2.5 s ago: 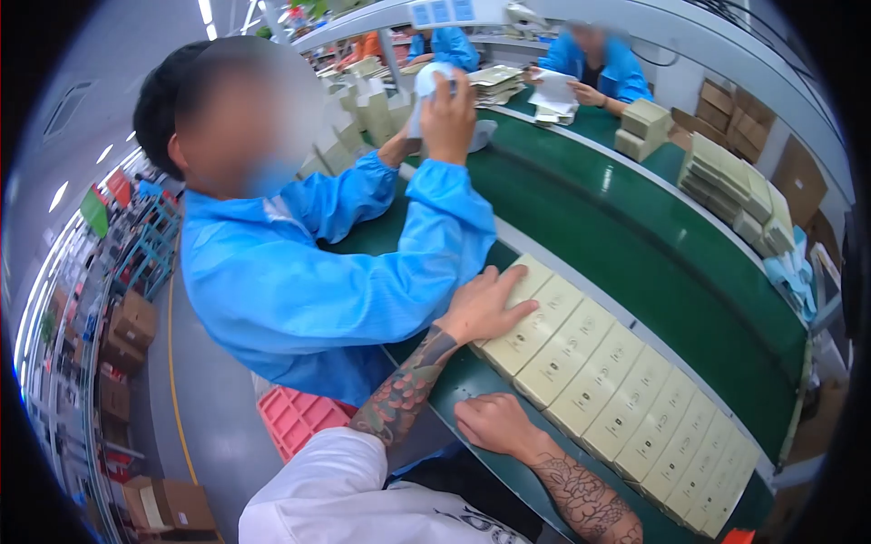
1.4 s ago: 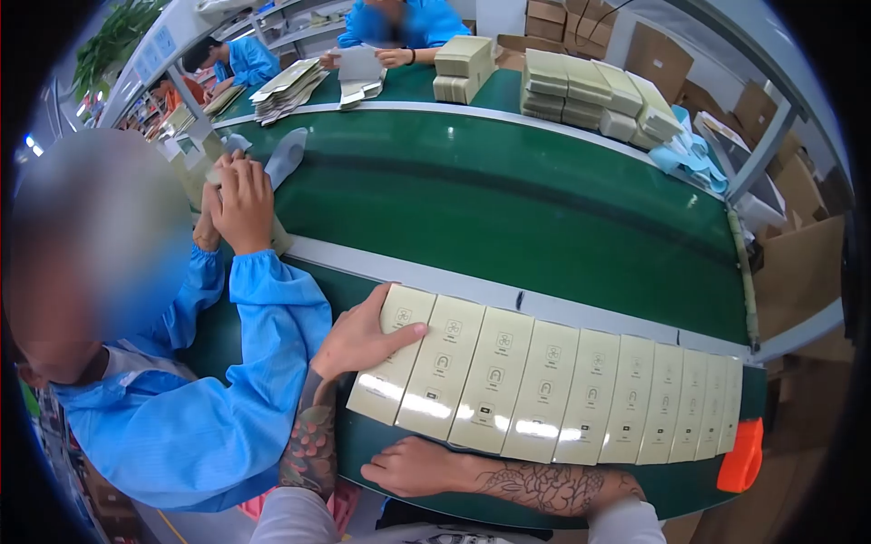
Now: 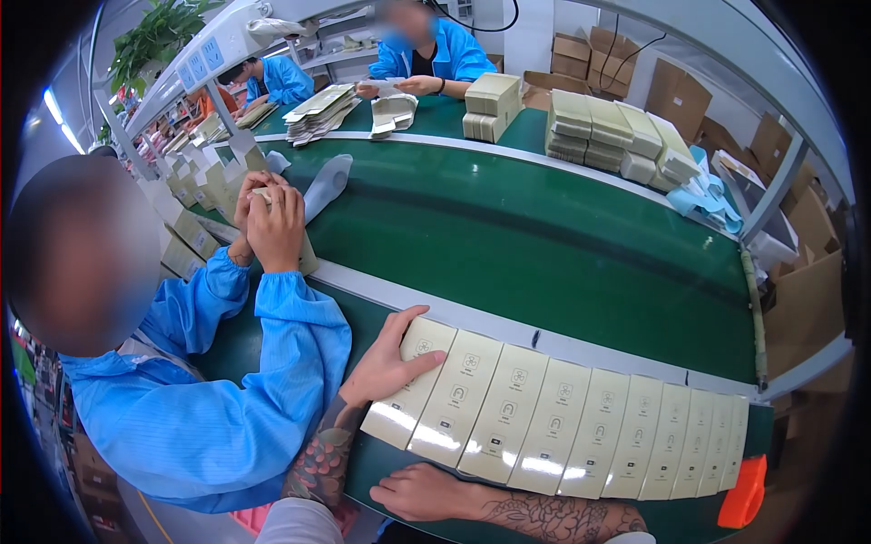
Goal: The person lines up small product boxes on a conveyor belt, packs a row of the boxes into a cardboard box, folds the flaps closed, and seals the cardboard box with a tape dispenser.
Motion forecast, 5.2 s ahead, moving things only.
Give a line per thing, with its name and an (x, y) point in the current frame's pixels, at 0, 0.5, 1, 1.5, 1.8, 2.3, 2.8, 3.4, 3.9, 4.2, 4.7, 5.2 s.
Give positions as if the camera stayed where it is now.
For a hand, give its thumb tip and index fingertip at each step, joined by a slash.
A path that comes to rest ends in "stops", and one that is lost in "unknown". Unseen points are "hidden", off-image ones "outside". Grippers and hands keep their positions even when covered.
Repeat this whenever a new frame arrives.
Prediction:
single cream product box: hidden hidden hidden hidden hidden hidden (372, 286) (366, 287) (361, 313) (365, 314) (359, 332) (362, 335)

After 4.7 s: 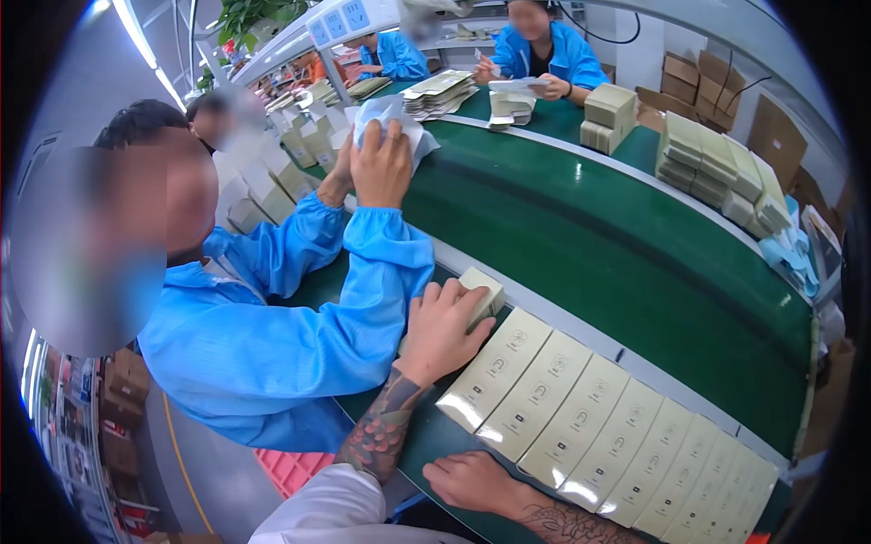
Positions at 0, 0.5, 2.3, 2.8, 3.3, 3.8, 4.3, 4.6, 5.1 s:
left hand: (487, 323)/(484, 293) (507, 329)/(498, 296) stops

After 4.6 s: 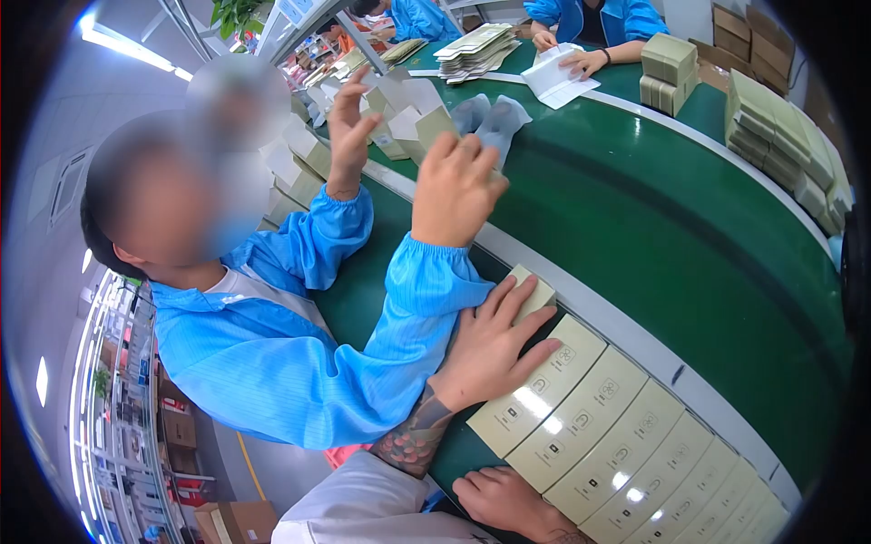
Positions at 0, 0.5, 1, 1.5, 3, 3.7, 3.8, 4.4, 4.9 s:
single cream product box: (499, 318) (501, 321) (489, 315) (490, 314) (498, 313) (505, 335) (502, 337) stops
left hand: (552, 346)/(546, 311) (554, 347)/(548, 314) (550, 341)/(546, 302) (548, 342)/(543, 302) (553, 341)/(551, 304) (565, 375)/(574, 318) (574, 388)/(574, 319) (580, 398)/(581, 324) unknown
right hand: (464, 492)/(473, 495) (464, 493)/(475, 495) (458, 498)/(463, 484) (461, 478)/(464, 465) (475, 462)/(470, 449) (473, 484)/(467, 473) (465, 486)/(466, 476) stops

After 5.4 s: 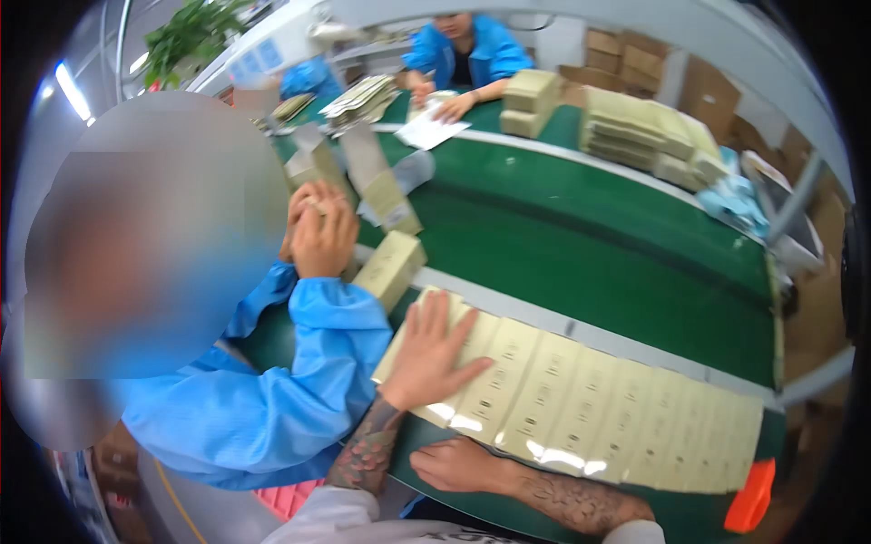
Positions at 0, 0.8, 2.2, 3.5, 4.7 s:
row of cream product boxes: (599, 405) (620, 401) (602, 400) (611, 391) (615, 425)
single cream product box: (408, 337) (431, 348) hidden (416, 361) (416, 361)
right hand: (420, 470)/(428, 466) (663, 503)/(706, 445) (527, 466)/(556, 406) (754, 426)/(764, 417) (753, 487)/(769, 477)

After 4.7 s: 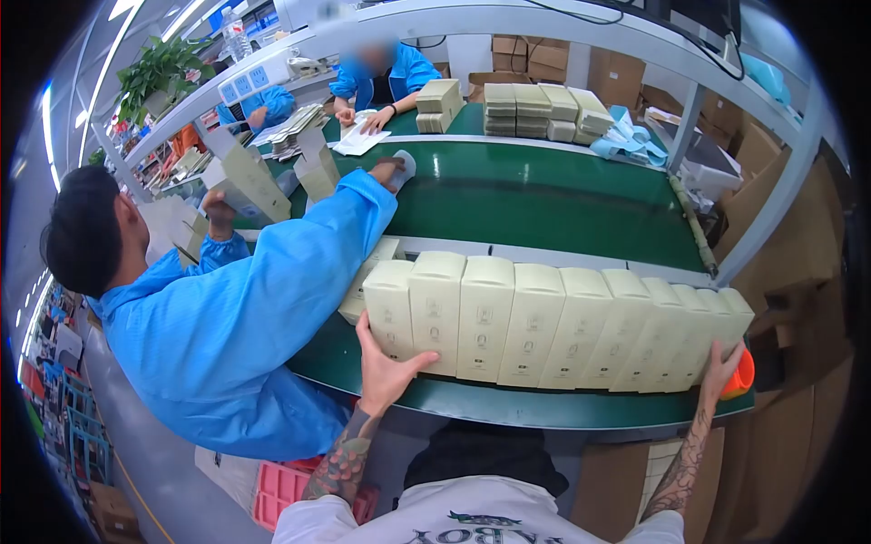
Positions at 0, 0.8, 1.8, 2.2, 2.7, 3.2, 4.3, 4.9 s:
row of cream product boxes: (558, 326) (553, 360) (696, 519) outside (639, 533) (624, 538) (615, 528) (615, 528)
left hand: (437, 355)/(374, 307) (414, 386)/(392, 357) (642, 405)/(645, 361) (717, 413)/(713, 424) (676, 408)/(673, 417) (675, 428)/(661, 442) (645, 447)/(636, 444) (632, 457)/(639, 449)
right hand: (718, 339)/(733, 330) (705, 382)/(725, 361) unknown

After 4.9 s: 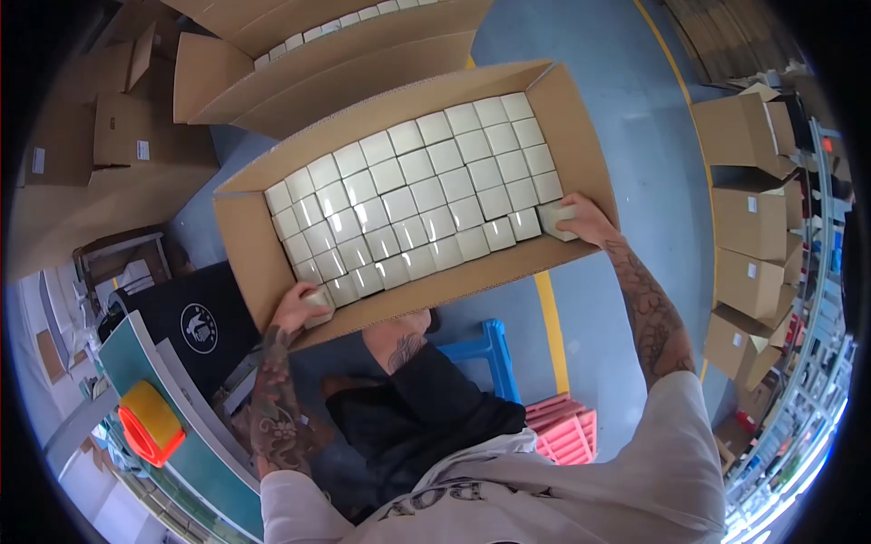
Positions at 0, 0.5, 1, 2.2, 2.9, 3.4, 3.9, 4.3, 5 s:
large cardboard box: (415, 204) (415, 204) (415, 204) (407, 217) (399, 214) (392, 204) (340, 200) (368, 203) (389, 208)
left hand: (325, 312)/(314, 288) (327, 306)/(316, 286) (323, 295)/(312, 290) (315, 323)/(334, 302) (319, 343)/(321, 317) (325, 313)/(317, 302) (311, 272)/(295, 275) (311, 272)/(297, 275) (289, 252)/(279, 246)
right hand: (559, 224)/(564, 206) (550, 231)/(556, 205) (538, 217)/(542, 197) (512, 266)/(507, 230) (543, 282)/(492, 257) (522, 229)/(513, 217) (362, 102)/(351, 82) (377, 200)/(366, 180) (514, 153)/(534, 135)

